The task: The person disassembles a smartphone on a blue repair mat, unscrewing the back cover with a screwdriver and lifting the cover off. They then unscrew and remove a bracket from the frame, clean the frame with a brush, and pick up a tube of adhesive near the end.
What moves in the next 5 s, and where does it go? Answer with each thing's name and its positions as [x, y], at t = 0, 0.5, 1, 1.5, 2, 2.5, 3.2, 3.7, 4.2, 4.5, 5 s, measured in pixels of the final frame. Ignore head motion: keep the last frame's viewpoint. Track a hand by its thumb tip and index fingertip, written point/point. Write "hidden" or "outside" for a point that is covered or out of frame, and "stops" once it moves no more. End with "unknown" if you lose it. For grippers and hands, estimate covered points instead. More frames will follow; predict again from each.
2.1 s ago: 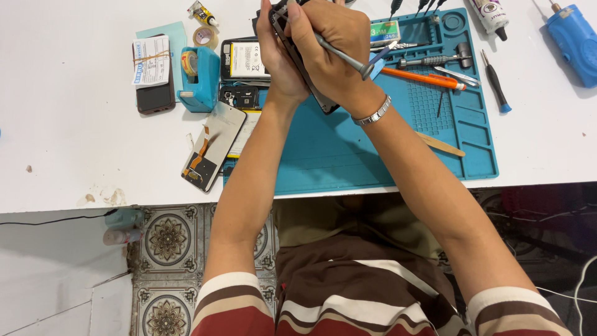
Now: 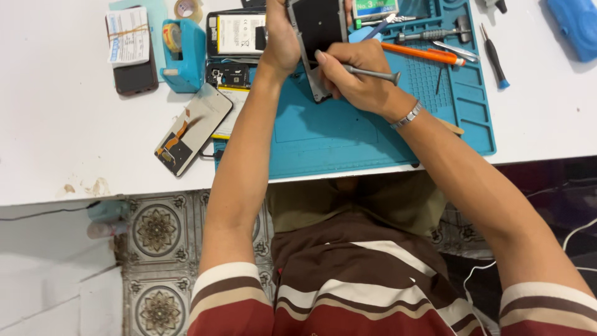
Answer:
gray metal screwdriver: [359, 71] [352, 66] [352, 66] [350, 69] [353, 81] [355, 83] [354, 82] [357, 79] [358, 77] [354, 80] [346, 82]
left hand: outside outside/[340, 11] outside/[346, 18] outside/[342, 14] outside/[337, 11] outside/[344, 4] outside outside outside outside/[348, 2] outside/[343, 3]
right hand: [320, 56]/[325, 81] [313, 47]/[314, 66] [313, 49]/[315, 71] [310, 54]/[320, 79] [316, 77]/[332, 94] [317, 88]/[335, 102] [326, 93]/[335, 95] [327, 90]/[344, 99] [330, 88]/[348, 100] [323, 92]/[343, 105] [316, 92]/[332, 107]

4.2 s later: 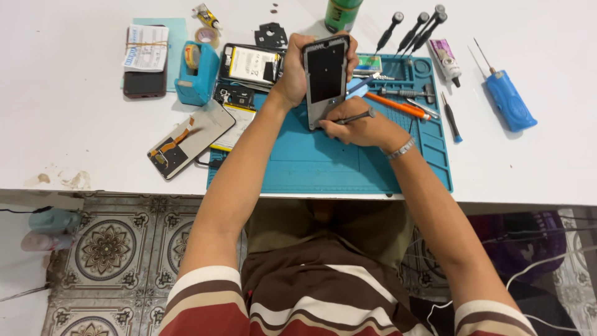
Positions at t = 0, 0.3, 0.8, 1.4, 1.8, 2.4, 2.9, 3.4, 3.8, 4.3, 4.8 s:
gray metal screwdriver: [345, 119] [341, 121] [335, 121] [342, 123] [347, 119] [361, 111] [365, 87] [345, 76] [341, 73] [342, 77] [344, 88]
left hand: [310, 34]/[346, 58] [307, 35]/[345, 60] [304, 39]/[341, 60] [302, 36]/[340, 54] [304, 36]/[338, 60] [306, 33]/[342, 60] [304, 34]/[343, 59] [304, 34]/[342, 59] [303, 35]/[342, 59] [306, 38]/[332, 70] [309, 38]/[348, 64]
right hand: [321, 125]/[335, 137] [315, 127]/[330, 140] [309, 126]/[321, 141] [316, 128]/[330, 138] [321, 124]/[336, 136] [329, 119]/[340, 131] [348, 86]/[340, 71] [343, 75]/[332, 71] [339, 74]/[329, 65] [338, 76]/[327, 68] [346, 78]/[330, 81]

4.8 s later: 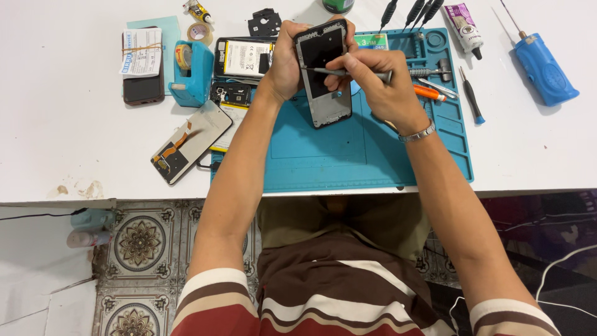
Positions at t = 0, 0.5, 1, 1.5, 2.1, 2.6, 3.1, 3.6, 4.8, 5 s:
gray and black phone frame: [325, 74] [324, 74] [323, 75] [320, 76] [320, 75] [325, 75] [329, 74] [337, 79] [343, 81] [342, 81]
gray metal screwdriver: [345, 73] [346, 79] [349, 89] [347, 96] [341, 106] [341, 110] [353, 104] [393, 134] [368, 150] [344, 165]
left hand: [301, 21]/[347, 45] [302, 22]/[345, 44] [300, 24]/[343, 46] [295, 26]/[340, 47] [294, 22]/[342, 48] [301, 23]/[346, 49] [307, 23]/[350, 50] [322, 28]/[367, 49] [334, 35]/[373, 55] [334, 36]/[371, 53]
right hand: [346, 61]/[330, 66] [349, 59]/[327, 74] [334, 73]/[318, 88] [330, 82]/[318, 101] [320, 100]/[320, 118] [318, 108]/[324, 126] [331, 104]/[338, 121] [370, 125]/[373, 122] [364, 147]/[358, 131] [343, 161]/[337, 145]

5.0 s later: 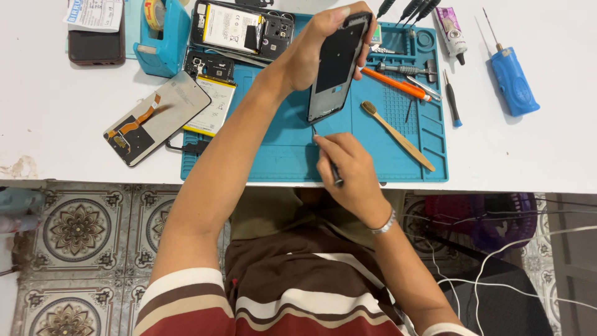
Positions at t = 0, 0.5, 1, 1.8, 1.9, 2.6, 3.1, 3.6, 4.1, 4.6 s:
gray and black phone frame: [337, 69] [336, 68] [328, 77] [299, 29] [289, 19] [301, 21] [331, 11] [333, 32] [305, 10] [311, 19]
gray metal screwdriver: [327, 157] [365, 192] [373, 166] [387, 125] stops
left hand: [338, 17]/[367, 44] [334, 19]/[365, 41] [311, 18]/[352, 58] outside outside outside outside [336, 67]/outside [319, 57]/outside [325, 59]/outside
right hand: [326, 153]/[322, 136] [333, 197]/[315, 192] [390, 293]/[392, 283] [368, 60]/[359, 52] [354, 38]/[340, 41] [310, 71]/[323, 48] [375, 10]/[367, 24] [369, 15]/[361, 28] [390, 14]/[390, 32] [397, 115]/[412, 107]

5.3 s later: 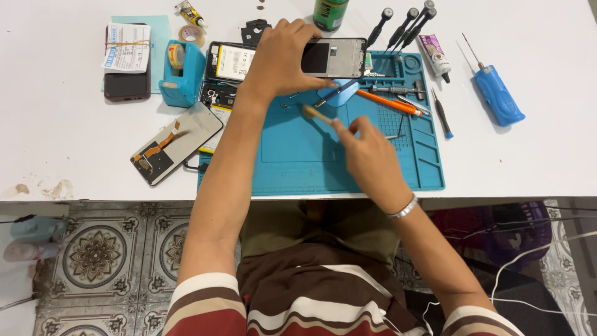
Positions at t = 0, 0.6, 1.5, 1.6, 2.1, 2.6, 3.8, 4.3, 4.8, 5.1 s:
wooden toothbrush: [343, 130] [325, 170] [384, 176] [378, 192] [365, 188] [362, 168] [351, 139] [317, 166] [308, 159] [300, 144]
right hand: [348, 142]/[334, 123] [345, 181]/[322, 164] [385, 194]/[379, 174] [381, 203]/[373, 185] [371, 199]/[362, 182] [361, 181]/[358, 166] [350, 150]/[348, 138] [324, 170]/[318, 158] [316, 157]/[309, 148] [310, 148]/[302, 139]

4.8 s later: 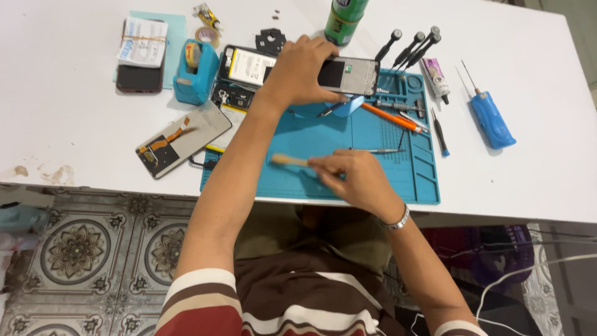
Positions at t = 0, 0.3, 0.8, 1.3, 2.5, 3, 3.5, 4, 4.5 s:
wooden toothbrush: [315, 164] [309, 150] [303, 148] [304, 144] [330, 170] [323, 199] [329, 194] [362, 166] [384, 148]
right hand: [319, 164]/[313, 155] [314, 155]/[307, 146] [306, 152]/[300, 144] [307, 153]/[300, 144] [331, 181]/[326, 172] [327, 203]/[322, 192] [334, 198]/[328, 186] [362, 179]/[357, 164] [381, 155]/[379, 144]

